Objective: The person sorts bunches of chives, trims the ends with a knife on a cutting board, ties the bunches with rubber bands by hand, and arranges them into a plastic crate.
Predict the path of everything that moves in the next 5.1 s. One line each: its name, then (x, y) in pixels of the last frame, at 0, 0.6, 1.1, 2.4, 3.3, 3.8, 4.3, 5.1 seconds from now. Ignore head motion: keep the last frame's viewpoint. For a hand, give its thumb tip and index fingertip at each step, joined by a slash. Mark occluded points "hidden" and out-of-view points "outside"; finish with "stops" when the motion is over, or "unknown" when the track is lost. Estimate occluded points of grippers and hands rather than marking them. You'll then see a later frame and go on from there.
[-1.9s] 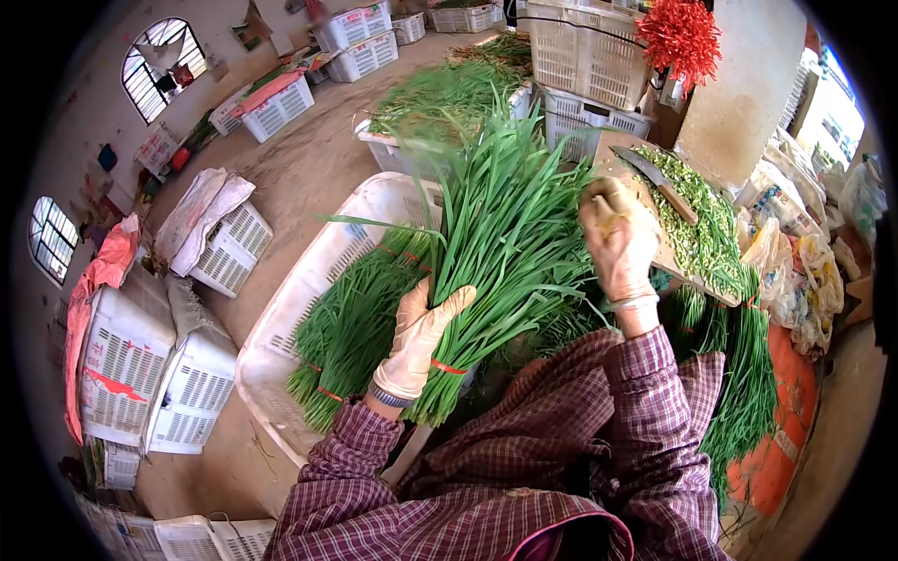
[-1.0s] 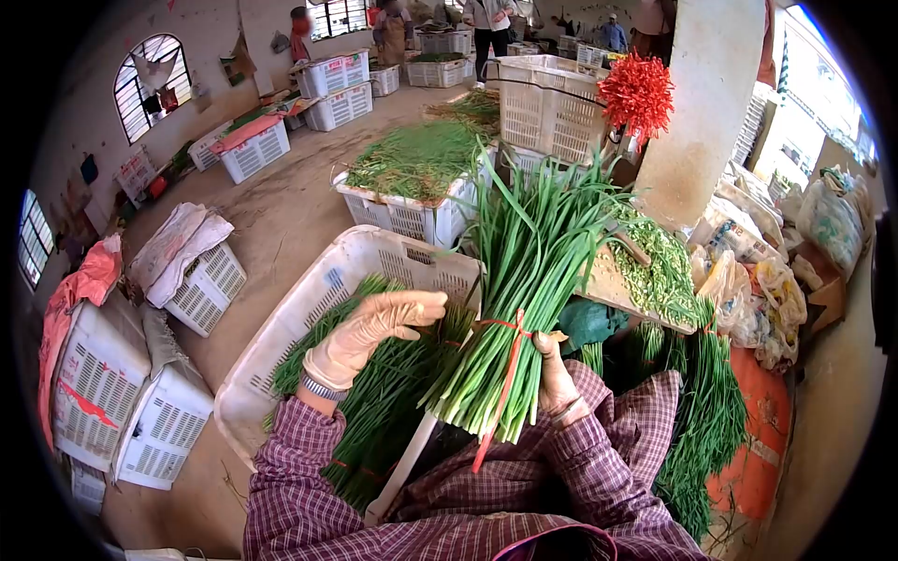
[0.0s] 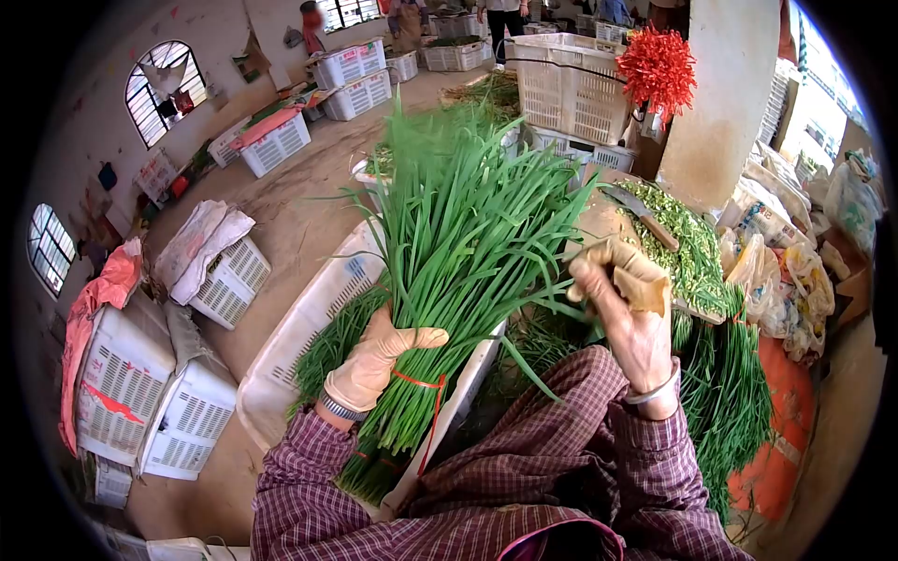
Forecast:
chive bunch with red tie: (446, 288) (467, 287) (468, 299) (460, 299) (463, 304) (476, 302) (477, 307) (490, 306)
left hand: (440, 338)/(436, 294) (464, 343)/(451, 296) (461, 348)/(447, 303) (455, 352)/(442, 311) (456, 355)/(442, 319) (457, 362)/(444, 319) (459, 364)/(443, 315) (475, 348)/(451, 305)
right hand: (570, 266)/(570, 273) (549, 224)/(549, 231) (573, 219)/(573, 209) (509, 296)/(512, 288) (543, 251)/(548, 255) (583, 226)/(587, 217) (600, 207)/(600, 221) (552, 235)/(558, 228)

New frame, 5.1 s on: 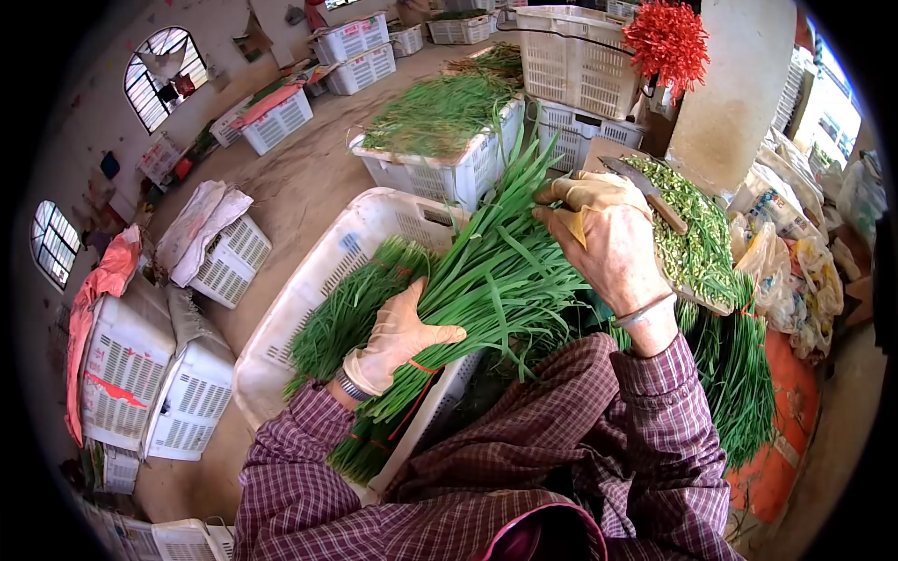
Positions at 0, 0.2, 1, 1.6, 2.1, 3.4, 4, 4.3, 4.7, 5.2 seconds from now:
chive bunch with red tie: (480, 288) (480, 289) (457, 279) (490, 251) (453, 264) (441, 214) (285, 294) (315, 347) (331, 331) (346, 336)
left hand: (463, 332)/(439, 286) (463, 333)/(439, 286) (443, 257)/(469, 253) (474, 338)/(407, 222) (429, 265)/(428, 240) (426, 307)/(438, 257) (331, 371)/(326, 378) (334, 376)/(320, 376) (294, 352)/(294, 353) (305, 361)/(307, 374)
right hand: (544, 214)/(551, 205) (534, 221)/(543, 214) (500, 350)/(444, 298) (470, 278)/(511, 216) (450, 322)/(488, 210) (447, 227)/(430, 165) (288, 292)/(258, 287) (318, 359)/(294, 358) (319, 363)/(307, 360) (411, 277)/(403, 271)

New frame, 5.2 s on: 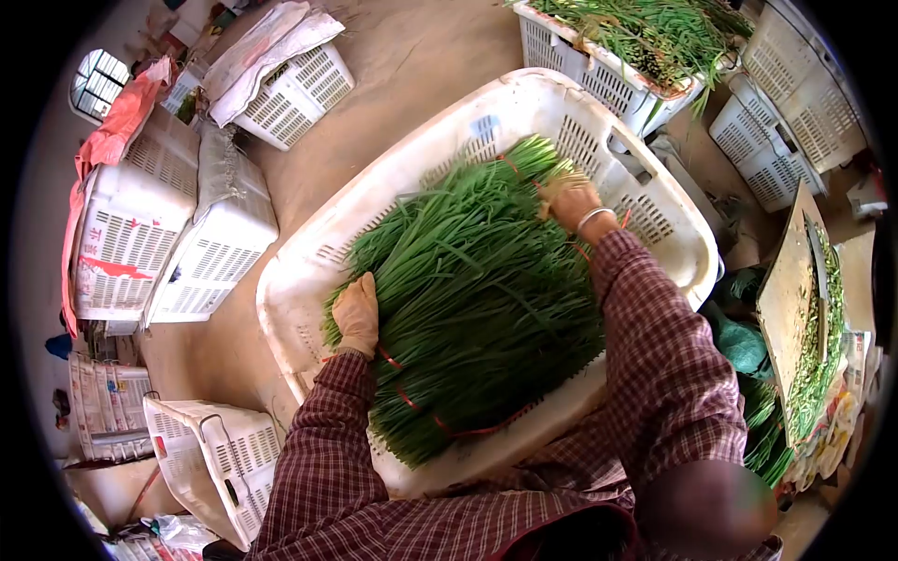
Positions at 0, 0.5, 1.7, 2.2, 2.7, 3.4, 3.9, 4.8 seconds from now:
chive bunch with red tie: (435, 252) (455, 243) (455, 243) (455, 243) hidden hidden hidden hidden
chive bunch with red tie: hidden hidden (786, 503) hidden hidden (802, 319) (800, 324) (772, 267)
knife with wooden handle: (821, 288) (821, 288) (821, 288) (821, 288) (821, 288) (839, 327) (824, 385) (820, 384)
left hand: (369, 274)/(365, 286) (440, 254)/(423, 216) (808, 415)/(815, 378) unknown
right hand: (554, 211)/(545, 197) (652, 243)/(647, 222) (776, 510)/(795, 514) unknown

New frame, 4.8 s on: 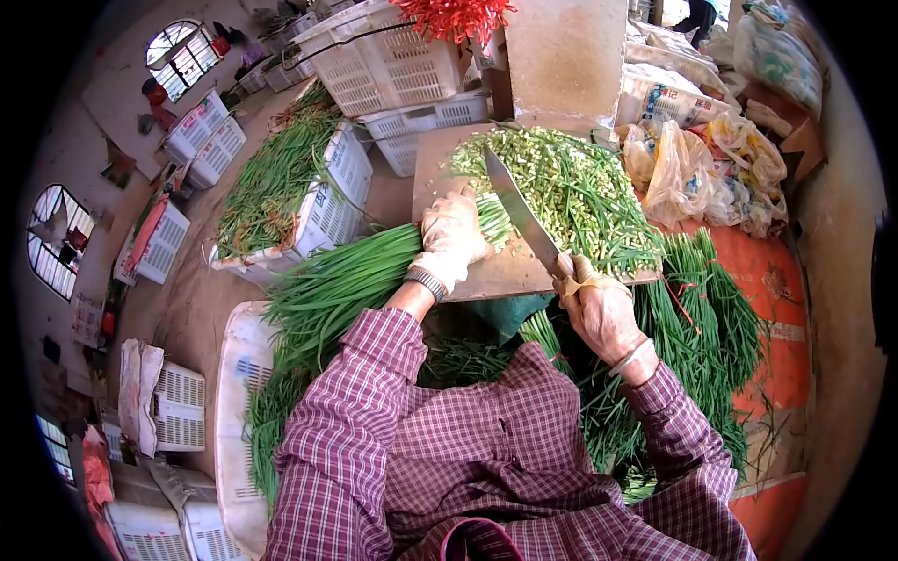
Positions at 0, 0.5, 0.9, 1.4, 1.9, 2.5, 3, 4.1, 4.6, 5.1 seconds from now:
chive bunch with red tie: (386, 264) (388, 262) (384, 257) (381, 255) (370, 280) (332, 260) (321, 268) (323, 385) (301, 443) (321, 422)
knife with wooden handle: (540, 238) (538, 237) (514, 233) (532, 189) (534, 203) (536, 218) (536, 218) (536, 218) (528, 220) (528, 229)
left hand: (485, 250)/(465, 187) (485, 248)/(465, 207) (481, 246)/(462, 207) (489, 252)/(466, 164) (436, 298)/(464, 295) (329, 282)/(340, 269) (316, 298)/(323, 280) (304, 460)/(307, 403) (306, 496)/(292, 437) (347, 486)/(319, 420)
right hand: (558, 279)/(572, 272) (562, 272)/(571, 267) (527, 267)/(536, 269) (545, 206)/(555, 203) (421, 283)/(382, 233) (375, 303)/(394, 278) (386, 316)/(407, 276) (370, 435)/(382, 382) (596, 273)/(587, 248) (299, 441)/(321, 439)

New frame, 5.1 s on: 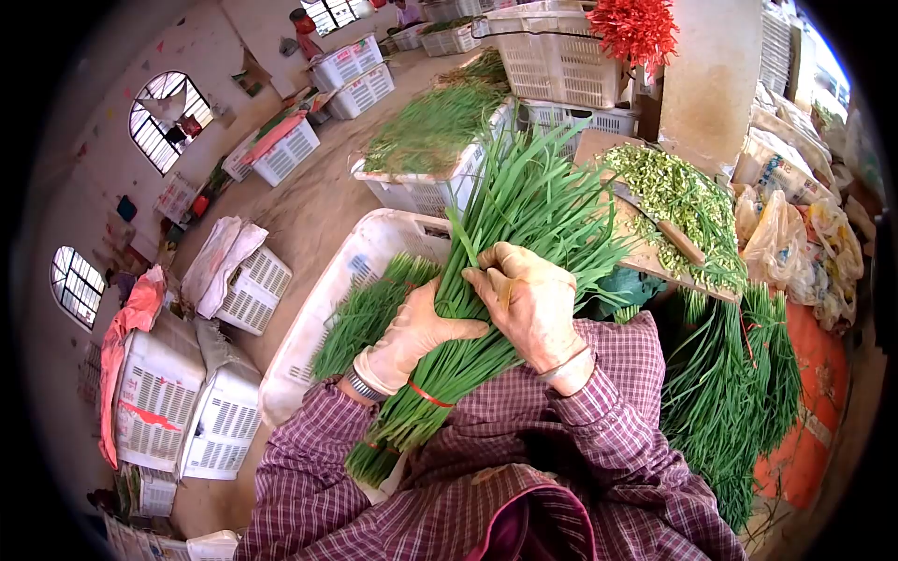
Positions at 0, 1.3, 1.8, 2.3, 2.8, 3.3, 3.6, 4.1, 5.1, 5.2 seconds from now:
chive bunch with red tie: (491, 273) (495, 289) (466, 253) (551, 247) (394, 246) (326, 294) (333, 282) (303, 316) (340, 350) (344, 350)
left hand: (490, 331)/(481, 278) (488, 334)/(483, 289) (476, 255)/(479, 225) (454, 244)/(448, 194) (360, 312)/(363, 252) (306, 339)/(280, 284) (271, 338)/(239, 314) (329, 389)/(324, 393) (314, 348)/(303, 342) (324, 346)/(312, 339)
right hand: (478, 272)/(493, 280) (561, 200)/(571, 194) (592, 295)/(601, 262) (584, 244)/(543, 232) (419, 224)/(396, 224) (329, 319)/(271, 286) (324, 287)/(301, 272) (288, 310)/(268, 310) (335, 354)/(324, 340) (349, 336)/(341, 321)

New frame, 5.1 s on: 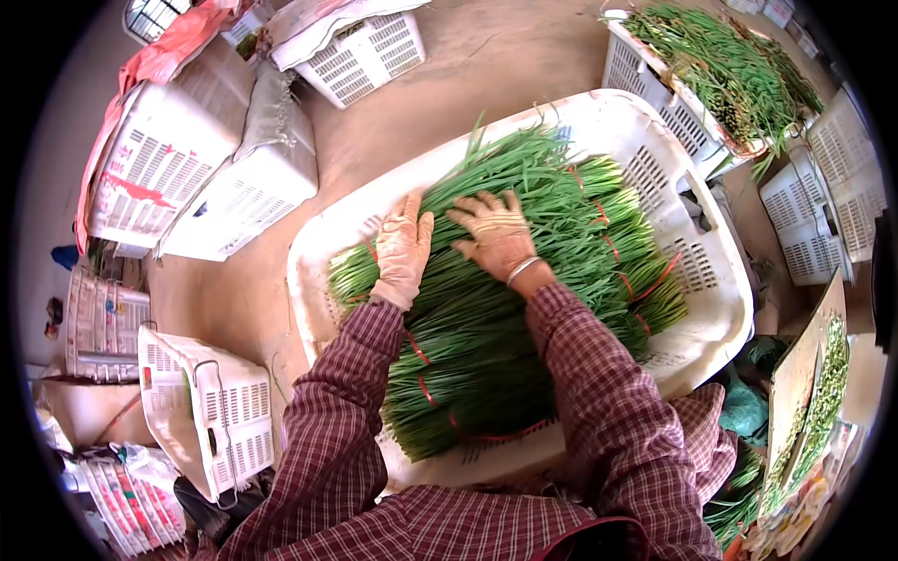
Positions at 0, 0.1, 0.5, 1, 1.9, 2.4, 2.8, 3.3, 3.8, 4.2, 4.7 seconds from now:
left hand: (428, 215)/(416, 193) (444, 216)/(431, 193) (445, 218)/(429, 192) (448, 220)/(430, 193) stops
right hand: (455, 243)/(452, 212) (492, 230)/(493, 200) (487, 183)/(496, 182) (554, 162)/(548, 162) (562, 160)/(564, 163) (462, 75)/(478, 54) (474, 212)/(479, 204) (557, 159)/(555, 162) (543, 144)/(544, 148) (552, 169)/(556, 170) (562, 159)/(565, 166)

